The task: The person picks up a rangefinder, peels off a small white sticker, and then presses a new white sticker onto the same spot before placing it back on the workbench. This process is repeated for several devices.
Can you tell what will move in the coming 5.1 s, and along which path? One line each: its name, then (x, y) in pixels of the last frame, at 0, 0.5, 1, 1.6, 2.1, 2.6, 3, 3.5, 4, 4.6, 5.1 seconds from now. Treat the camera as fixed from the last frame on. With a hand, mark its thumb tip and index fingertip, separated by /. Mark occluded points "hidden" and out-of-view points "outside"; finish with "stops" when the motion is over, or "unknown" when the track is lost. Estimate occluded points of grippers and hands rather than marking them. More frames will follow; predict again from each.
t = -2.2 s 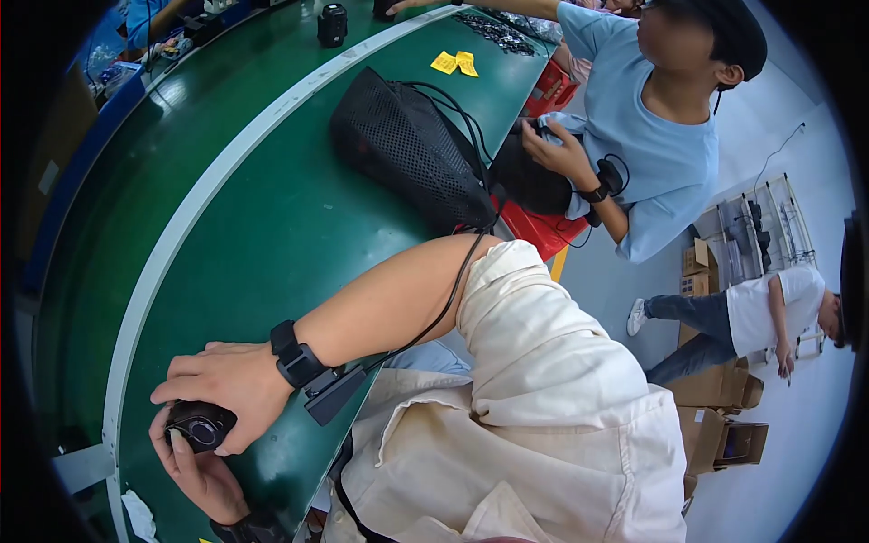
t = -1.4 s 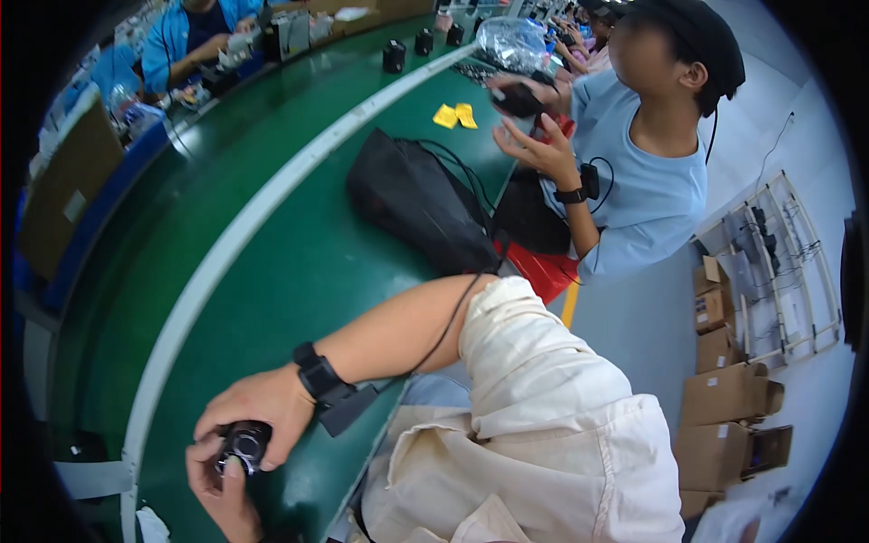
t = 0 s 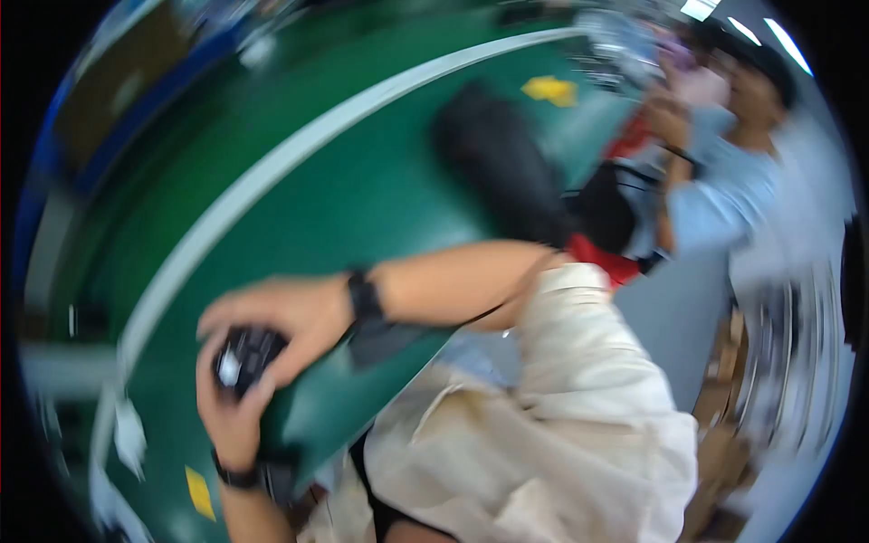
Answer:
black rangefinder: (247, 360) (285, 360) (282, 370) (247, 388) (247, 376) (206, 218) (208, 137) (233, 122) (233, 122) hidden hidden
black rangefinder: hidden (87, 292) (87, 292) (87, 292) (87, 292) (87, 292) (87, 292) (95, 251) (177, 312) (227, 355) (242, 359)
left hand: (265, 378)/(226, 328) (299, 410)/(255, 333) (296, 412)/(256, 334) (255, 402)/(229, 337) (250, 396)/(232, 336) (264, 351)/(206, 302) (268, 341)/(210, 298) (237, 330)/(199, 298) (197, 339)/(148, 310) (281, 357)/(205, 304) (280, 353)/(210, 316)
right hand: (278, 393)/(206, 329) (295, 351)/(224, 320) (268, 378)/(234, 373) (267, 403)/(263, 390) (290, 404)/(253, 385) (236, 238)/(190, 178) (212, 145)/(207, 100) (111, 275)/(95, 225) (205, 335)/(137, 281) (261, 330)/(209, 298) (253, 363)/(234, 349)

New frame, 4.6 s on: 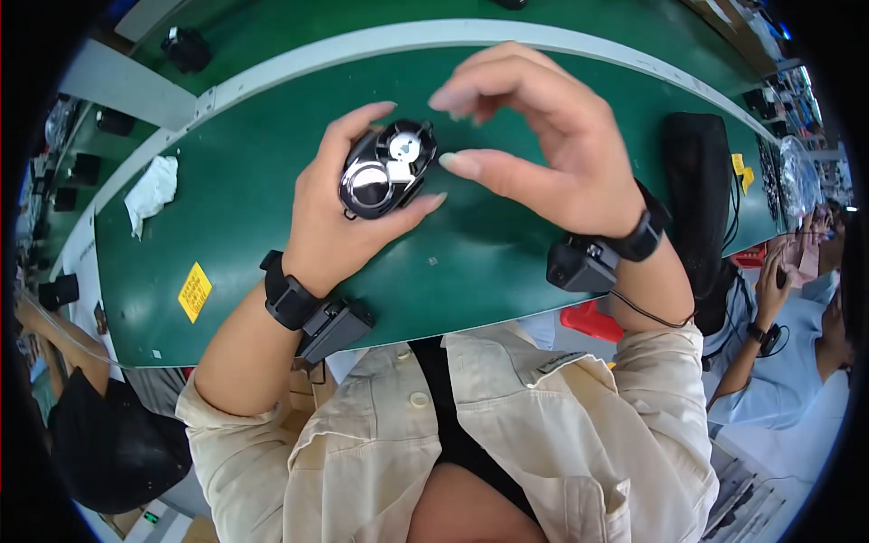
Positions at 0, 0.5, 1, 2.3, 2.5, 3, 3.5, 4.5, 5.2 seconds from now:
black rangefinder: (387, 168) (401, 183) (401, 179) (401, 185) (397, 186) (389, 187) (388, 188) (388, 175) outside
left hand: (429, 206)/(388, 106) (429, 201)/(393, 121) (414, 188)/(388, 118) (438, 198)/(393, 123) (438, 199)/(388, 121) (429, 199)/(375, 122) (429, 203)/(381, 129) (429, 185)/(375, 118) (424, 165)/(334, 96)
right hand: (466, 172)/(445, 104) (426, 195)/(423, 169) (425, 148)/(423, 135) (419, 130)/(387, 128) (406, 150)/(377, 141) (409, 126)/(362, 124) (401, 151)/(364, 131) (397, 143)/(359, 111) outside

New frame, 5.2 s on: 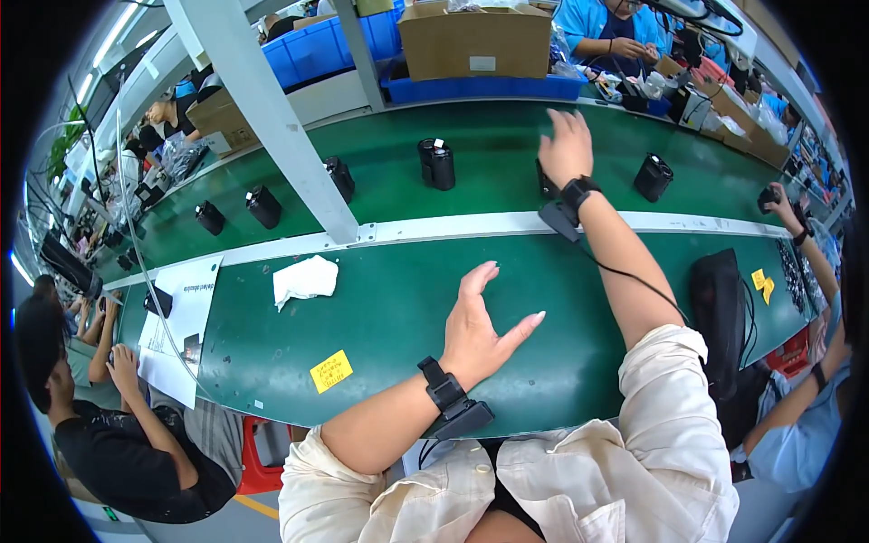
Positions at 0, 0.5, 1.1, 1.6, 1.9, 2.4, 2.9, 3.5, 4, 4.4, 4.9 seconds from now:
black rangefinder: (437, 163) (467, 158) (480, 182) (539, 329) (539, 335) (534, 328) (527, 323) (528, 323) (529, 324) (539, 325) (529, 325)
left hand: (537, 320)/(487, 263) (550, 318)/(515, 268) (501, 304)/(454, 251) (543, 370)/(520, 268) (546, 365)/(537, 281) (544, 351)/(529, 279) (530, 343)/(519, 275) (527, 334)/(519, 273) (525, 333)/(519, 275) (539, 347)/(526, 277) (532, 347)/(510, 281)
right hand: (549, 136)/(560, 119) (457, 170)/(477, 140) (457, 203)/(467, 165) (556, 358)/(535, 307) (552, 337)/(558, 316) (546, 324)/(551, 319) (550, 313)/(551, 303) (551, 311)/(547, 299) (548, 325)/(548, 311) (541, 298)/(518, 289) (524, 305)/(502, 295)

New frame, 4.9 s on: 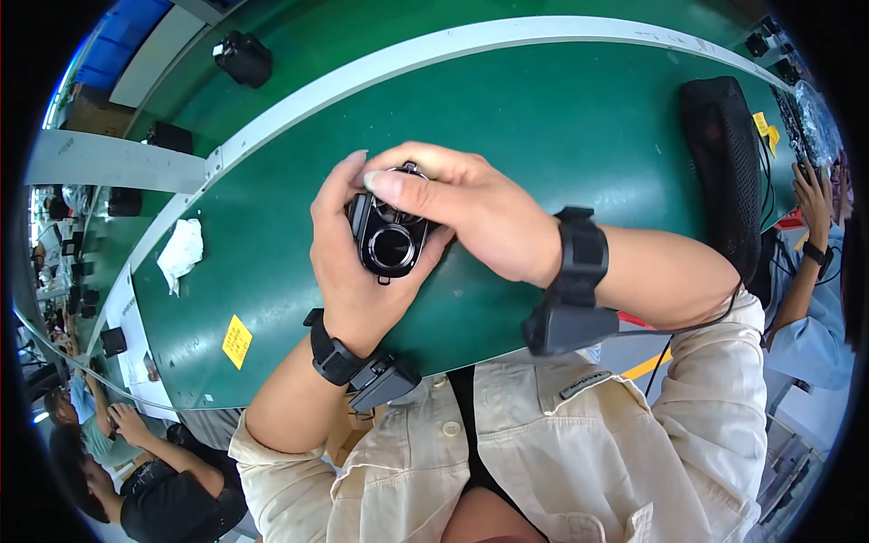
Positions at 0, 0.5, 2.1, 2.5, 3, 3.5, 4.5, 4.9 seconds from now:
black rangefinder: (392, 224) (375, 222) (406, 254) (397, 254) (379, 238) (387, 240) (417, 271) (406, 262)
left hand: (440, 232)/(353, 154) (441, 227)/(328, 156) (469, 265)/(404, 184) (464, 255)/(394, 184) (453, 247)/(381, 181) (455, 249)/(393, 178) (480, 272)/(427, 210) (472, 284)/(413, 203)
right hand: (382, 186)/(358, 177) (382, 192)/(330, 174) (383, 229)/(329, 189) (387, 227)/(335, 177) (427, 231)/(398, 209) (428, 230)/(402, 218) (434, 292)/(350, 200) (404, 250)/(350, 189)

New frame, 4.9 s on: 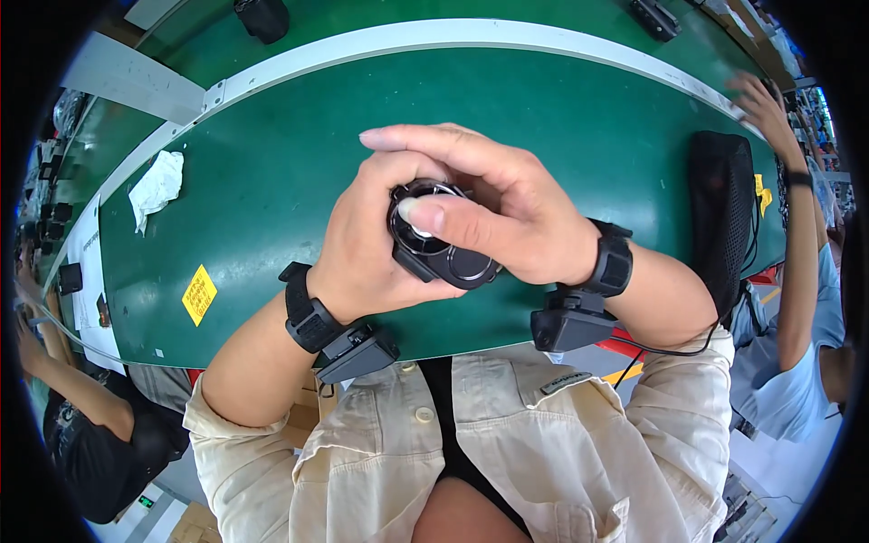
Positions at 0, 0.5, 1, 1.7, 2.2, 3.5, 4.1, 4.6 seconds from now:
black rangefinder: (443, 235) (430, 213) outside outside outside hidden hidden hidden
black rangefinder: hidden outside outside (421, 170) (432, 194) (429, 182) stops
left hand: (469, 273)/(439, 179) (472, 257)/(418, 132) (468, 231)/(370, 99) (471, 231)/(375, 74) (460, 227)/(426, 122) (439, 206)/(401, 120) (443, 195)/(408, 119) (440, 193)/(409, 118)
right hand: (423, 224)/(376, 149) (409, 184)/(372, 112) outside (469, 212)/(355, 78) (474, 215)/(478, 183) (485, 165)/(484, 145) (479, 167)/(479, 139) (476, 170)/(479, 141)

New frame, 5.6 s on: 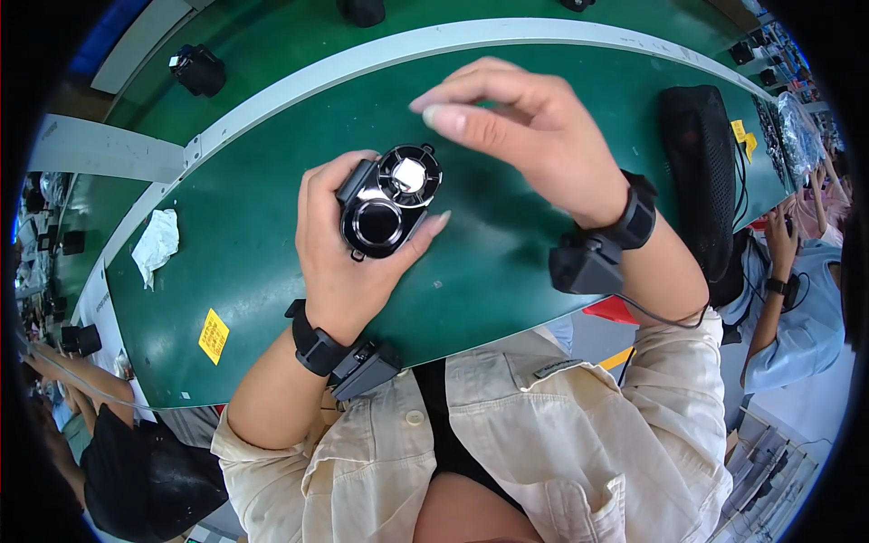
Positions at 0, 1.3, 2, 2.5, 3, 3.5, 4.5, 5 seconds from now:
black rangefinder: (390, 201) (455, 245) (453, 255) (435, 231) outside (402, 1) stops
black rangefinder: hidden hidden hidden outside outside outside (388, 194) (391, 206)
left hand: (430, 220)/(368, 155) (466, 290)/(425, 207) (460, 293)/(428, 207) (454, 280)/(411, 190) (413, 191)/(322, 132) (423, 166)/(349, 121) (419, 220)/(361, 154) (418, 222)/(364, 158)
right hand: (442, 125)/(431, 112) (402, 240)/(361, 179) (412, 250)/(363, 188) (396, 285)/(359, 166) (320, 13)/outside outside (430, 224)/(428, 177) (432, 200)/(427, 176)

